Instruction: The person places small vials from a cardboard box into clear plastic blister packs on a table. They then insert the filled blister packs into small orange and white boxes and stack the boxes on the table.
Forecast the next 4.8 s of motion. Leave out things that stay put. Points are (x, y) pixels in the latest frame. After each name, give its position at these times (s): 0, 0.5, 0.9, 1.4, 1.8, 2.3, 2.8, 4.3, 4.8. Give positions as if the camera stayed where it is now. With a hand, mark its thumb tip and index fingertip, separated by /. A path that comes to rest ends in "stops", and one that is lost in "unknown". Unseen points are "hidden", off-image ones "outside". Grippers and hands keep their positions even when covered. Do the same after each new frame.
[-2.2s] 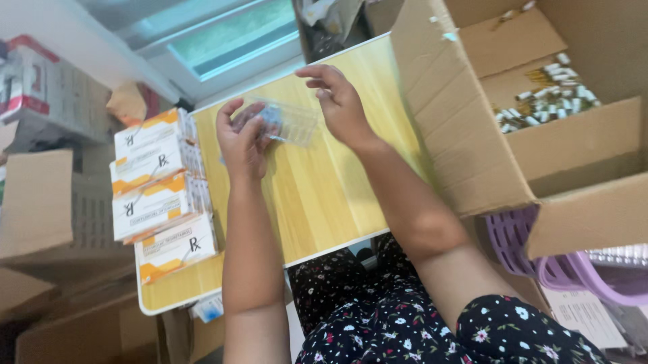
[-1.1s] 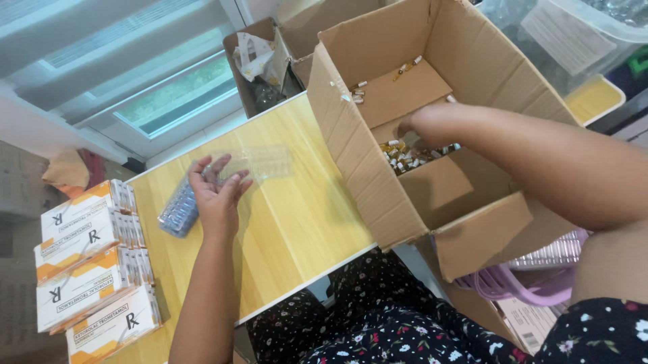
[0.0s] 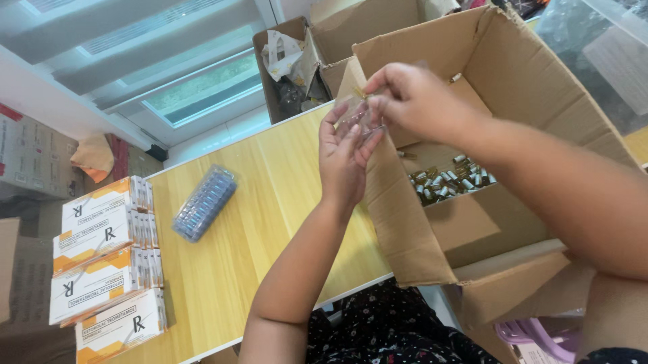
clear plastic blister tray: (370, 106) (386, 85) (397, 92) (382, 97) (380, 99) (380, 106) (376, 125) (379, 114) (377, 114)
amber vial with white label: (361, 95) (338, 124) (356, 127) (342, 124) (337, 128) (335, 121) (350, 128) (334, 128) (336, 127)
amber vial with white label: hidden hidden hidden hidden hidden (443, 88) (364, 135) (343, 124) (345, 125)
left hand: (354, 128)/(345, 107) (359, 142)/(335, 96) (359, 142)/(348, 95) (342, 120)/(345, 100) (333, 122)/(334, 95) (346, 130)/(330, 89) (353, 133)/(354, 93) (345, 130)/(334, 101) (350, 131)/(336, 105)
right hand: (370, 99)/(368, 87) (347, 136)/(357, 130) (364, 132)/(358, 106) (369, 106)/(392, 99) (415, 151)/(424, 136) (450, 101)/(459, 95) (380, 136)/(366, 131) (413, 157)/(400, 148) (460, 122)/(444, 117)

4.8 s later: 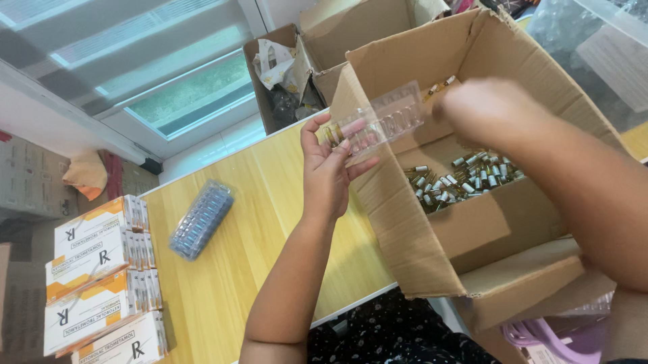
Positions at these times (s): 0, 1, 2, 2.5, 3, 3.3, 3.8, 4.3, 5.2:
clear plastic blister tray: (373, 123) (376, 135) (372, 135) (372, 139) (370, 124) (365, 128) (365, 131) (364, 136) (333, 118)
amber vial with white label: (331, 139) (350, 152) (344, 147) (343, 152) (326, 146) (321, 146) (323, 144) (327, 149) (290, 142)
amber vial with white label: (340, 135) (360, 146) (353, 142) (353, 149) (335, 142) (330, 142) (331, 140) (337, 146) (298, 136)
amber vial with white label: hidden (370, 142) (362, 139) (362, 144) (344, 137) (339, 138) (338, 136) (346, 143) (306, 131)
amber vial with white label: hidden hidden (370, 135) (371, 139) (353, 133) (347, 133) (345, 131) (355, 140) (315, 128)
amber vial with white label: hidden hidden hidden hidden hidden hidden (401, 81) (365, 136) (325, 125)
left hand: (346, 142)/(331, 116) (377, 161)/(353, 119) (369, 151)/(344, 119) (377, 156)/(346, 124) (359, 146)/(326, 122) (354, 139)/(324, 123) (352, 139)/(326, 131) (367, 148)/(337, 125) (311, 131)/(291, 120)
right hand: (456, 127)/(440, 122) (368, 153)/(371, 113) (362, 132)/(363, 116) (356, 148)/(353, 111) (407, 89)/(409, 83) (374, 149)/(369, 136) (409, 71)/(409, 53) (366, 140)/(361, 120) (440, 88)/(431, 83)

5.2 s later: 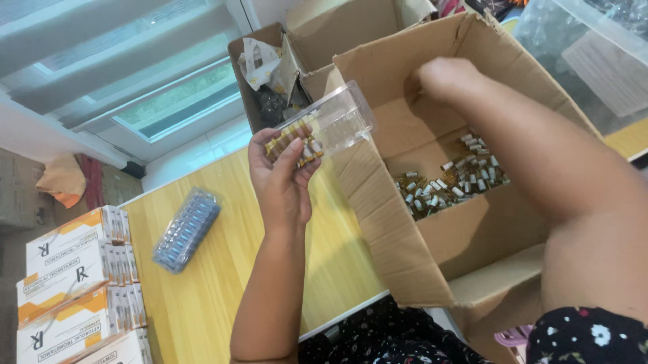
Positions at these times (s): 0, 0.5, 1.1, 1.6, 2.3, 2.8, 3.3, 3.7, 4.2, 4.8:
clear plastic blister tray: (319, 129) (333, 134) (332, 128) (343, 140) (350, 155) (355, 145) (327, 141) (323, 143) (330, 148) (346, 156)
amber vial with white label: (275, 154) (284, 155) (285, 151) (295, 160) (307, 167) (305, 164) (277, 157) (274, 160) (281, 161) (299, 160)
amber vial with white label: (283, 148) (293, 151) (294, 147) (304, 156) (318, 165) (316, 159) (288, 153) (286, 156) (291, 159) (310, 159)
amber vial with white label: (292, 143) (302, 147) (303, 143) (314, 153) (328, 162) (327, 156) (299, 150) (296, 154) (302, 157) (321, 159)
amber vial with white label: (301, 140) (312, 144) (312, 140) (324, 150) (338, 159) (339, 154) (309, 148) (307, 150) (313, 155) (332, 158)
amber vial with white label: (311, 136) (322, 141) (323, 138) (335, 148) (348, 156) (350, 151) (320, 146) (317, 148) (323, 152) (342, 156)
amber vial with white label: hidden hidden hidden (435, 100) (356, 156) (361, 149) (329, 144) (328, 145) (332, 148) (353, 153)
left hand: (296, 143)/(276, 132) (306, 143)/(287, 132) (314, 150)/(288, 129) (333, 160)/(309, 133) (350, 168)/(322, 140) (333, 164)/(314, 129) (321, 157)/(310, 131) (323, 162)/(307, 133) (336, 162)/(316, 139) (352, 168)/(339, 141)
right hand: (425, 96)/(416, 91) (440, 112)/(433, 102) (443, 126)/(437, 108) (443, 102)/(445, 93) (366, 166)/(357, 146) (364, 153)/(372, 79) (391, 84)/(392, 77) (385, 173)/(395, 170) (395, 174)/(401, 167) (386, 171)/(401, 159)

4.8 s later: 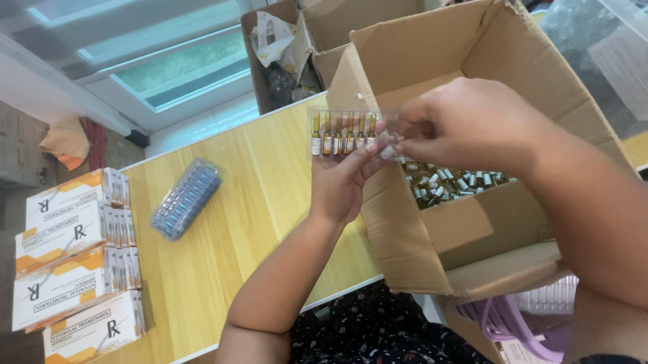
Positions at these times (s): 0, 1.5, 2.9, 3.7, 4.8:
clear plastic blister tray: (364, 134) (347, 133) (337, 126) (346, 127) (326, 129)
amber vial with white label: (316, 135) (295, 137) (289, 129) (296, 130) (283, 147)
amber vial with white label: (327, 135) (307, 137) (300, 129) (308, 130) (294, 143)
amber vial with white label: (338, 135) (318, 136) (311, 129) (318, 129) (305, 139)
amber vial with white label: (349, 135) (330, 135) (322, 129) (329, 129) (315, 136)
amber vial with white label: (360, 134) (340, 135) (332, 128) (339, 129) (325, 132)
amber vial with white label: (372, 132) (350, 133) (342, 129) (350, 128) (335, 129)
amber vial with white label: (390, 147) (362, 132) (353, 128) (361, 127) (344, 126)
left hand: (369, 148)/(358, 119) (362, 144)/(335, 119) (360, 148)/(340, 116) (369, 146)/(354, 117) (348, 142)/(332, 116)
right hand: (406, 152)/(422, 141) (410, 135)/(409, 124) (418, 58)/(422, 38) (434, 146)/(428, 142) (361, 134)/(376, 125)

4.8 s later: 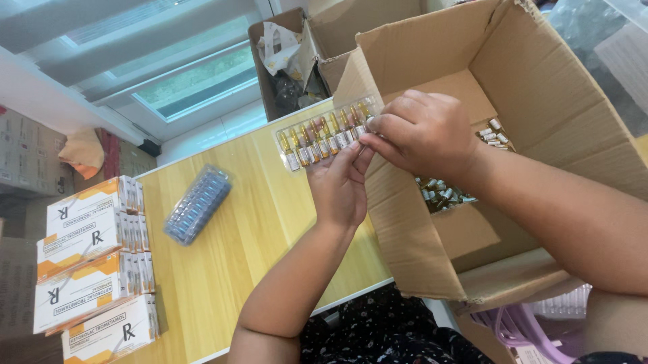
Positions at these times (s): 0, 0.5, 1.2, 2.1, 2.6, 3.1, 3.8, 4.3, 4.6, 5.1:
clear plastic blister tray: (330, 133) (319, 133) (331, 136) (327, 135) (350, 178) (293, 291) (270, 251) stops
amber vial with white label: (288, 152) (274, 152) (284, 153) (278, 149) (285, 199) (244, 307) (242, 264) stops
amber vial with white label: (299, 148) (285, 148) (295, 150) (289, 146) (297, 195) (255, 304) (248, 262) stops
amber vial with white label: (309, 144) (295, 144) (306, 147) (300, 144) (309, 191) (264, 301) (255, 260) stops
amber vial with white label: (319, 141) (305, 141) (317, 144) (309, 140) (323, 188) (274, 299) (262, 258) stops
amber vial with white label: (329, 136) (315, 137) (327, 141) (320, 137) (335, 184) (284, 297) (269, 257) stops
amber vial with white label: (338, 133) (326, 134) (339, 138) (329, 135) (347, 182) (292, 297) (276, 255) stops
amber vial with white label: (347, 129) (335, 130) (349, 135) (340, 132) (359, 177) (303, 294) (282, 253) stops
amber vial with white label: (357, 125) (345, 127) (360, 132) (351, 129) (373, 172) (312, 291) (286, 248) stops
amber vial with white label: (370, 121) (357, 122) (371, 129) (361, 127) (387, 169) (320, 288) (293, 246) stops
amber vial with white label: hidden hidden hidden (373, 124) (400, 165) (328, 287) (299, 244) stops
left hand: (351, 146)/(335, 120) (353, 147)/(322, 119) (365, 151)/(350, 131) (347, 146)/(340, 121) (279, 248)/(280, 199) (213, 324)/(213, 297) (279, 312)/(258, 304) outside/(485, 363) outside/(496, 362) outside/(482, 343)
right hand: (364, 138)/(378, 128) (379, 134)/(366, 122) (441, 159)/(434, 153) (369, 122)/(369, 84) (390, 175)/(372, 146) (321, 292)/(315, 271) (336, 324)/(333, 300) outside/(567, 361) (544, 325)/(563, 319) outside/(606, 357)

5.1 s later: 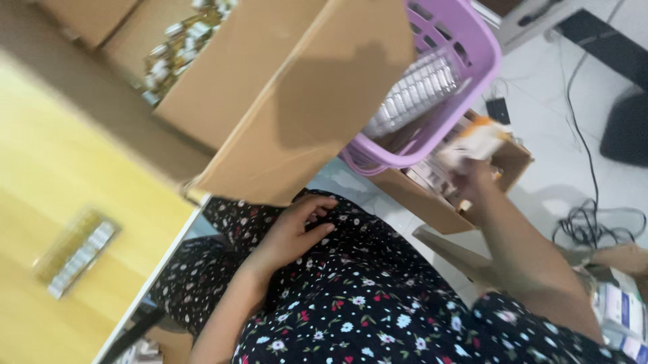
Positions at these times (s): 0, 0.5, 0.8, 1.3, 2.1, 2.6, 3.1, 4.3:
clear plastic blister tray: (77, 253) (77, 253) (77, 253) (112, 272) (154, 296) (155, 292) (142, 287) hidden
orange and white medicine box: (474, 144) (330, 162) outside outside (65, 357) (50, 363) (45, 348) (86, 322)
amber vial with white label: (52, 282) (52, 282) (52, 282) (52, 282) (114, 329) (120, 326) (110, 311) hidden
amber vial with white label: (58, 275) (58, 275) (58, 275) (58, 275) (124, 322) (129, 318) (120, 304) hidden
amber vial with white label: (64, 269) (64, 269) (64, 269) (64, 269) (133, 315) (137, 310) (129, 298) hidden
amber vial with white label: (70, 262) (70, 262) (70, 262) (70, 262) (142, 307) (146, 303) (139, 292) hidden
amber vial with white label: (76, 256) (76, 256) (76, 256) (76, 256) (151, 300) (154, 297) (148, 287) hidden
amber vial with white label: (81, 250) (81, 250) (81, 250) (81, 250) (158, 294) (160, 290) (157, 282) hidden
amber vial with white label: (87, 244) (87, 244) (87, 244) (87, 244) (169, 287) (169, 283) (166, 277) hidden
amber vial with white label: (92, 238) (92, 238) (92, 238) (124, 251) (181, 276) (182, 272) (179, 271) hidden
amber vial with white label: (97, 232) (97, 232) (97, 232) (130, 245) (190, 271) (191, 266) hidden hidden
amber vial with white label: (102, 225) (102, 225) (102, 225) (136, 240) (197, 265) (198, 260) hidden hidden
left hand: (332, 230)/(335, 205) outside/(195, 295) outside/(110, 346) outside/(72, 347) outside/(66, 327) (34, 363)/(65, 331) (54, 351)/(47, 341) (86, 333)/(90, 310)
right hand: (471, 146)/(466, 145) (301, 197)/(287, 156) (171, 347)/(155, 326) (119, 299)/(65, 282) (147, 334)/(132, 309) (157, 331)/(136, 304) (153, 316)/(125, 304) (113, 347)/(59, 315)

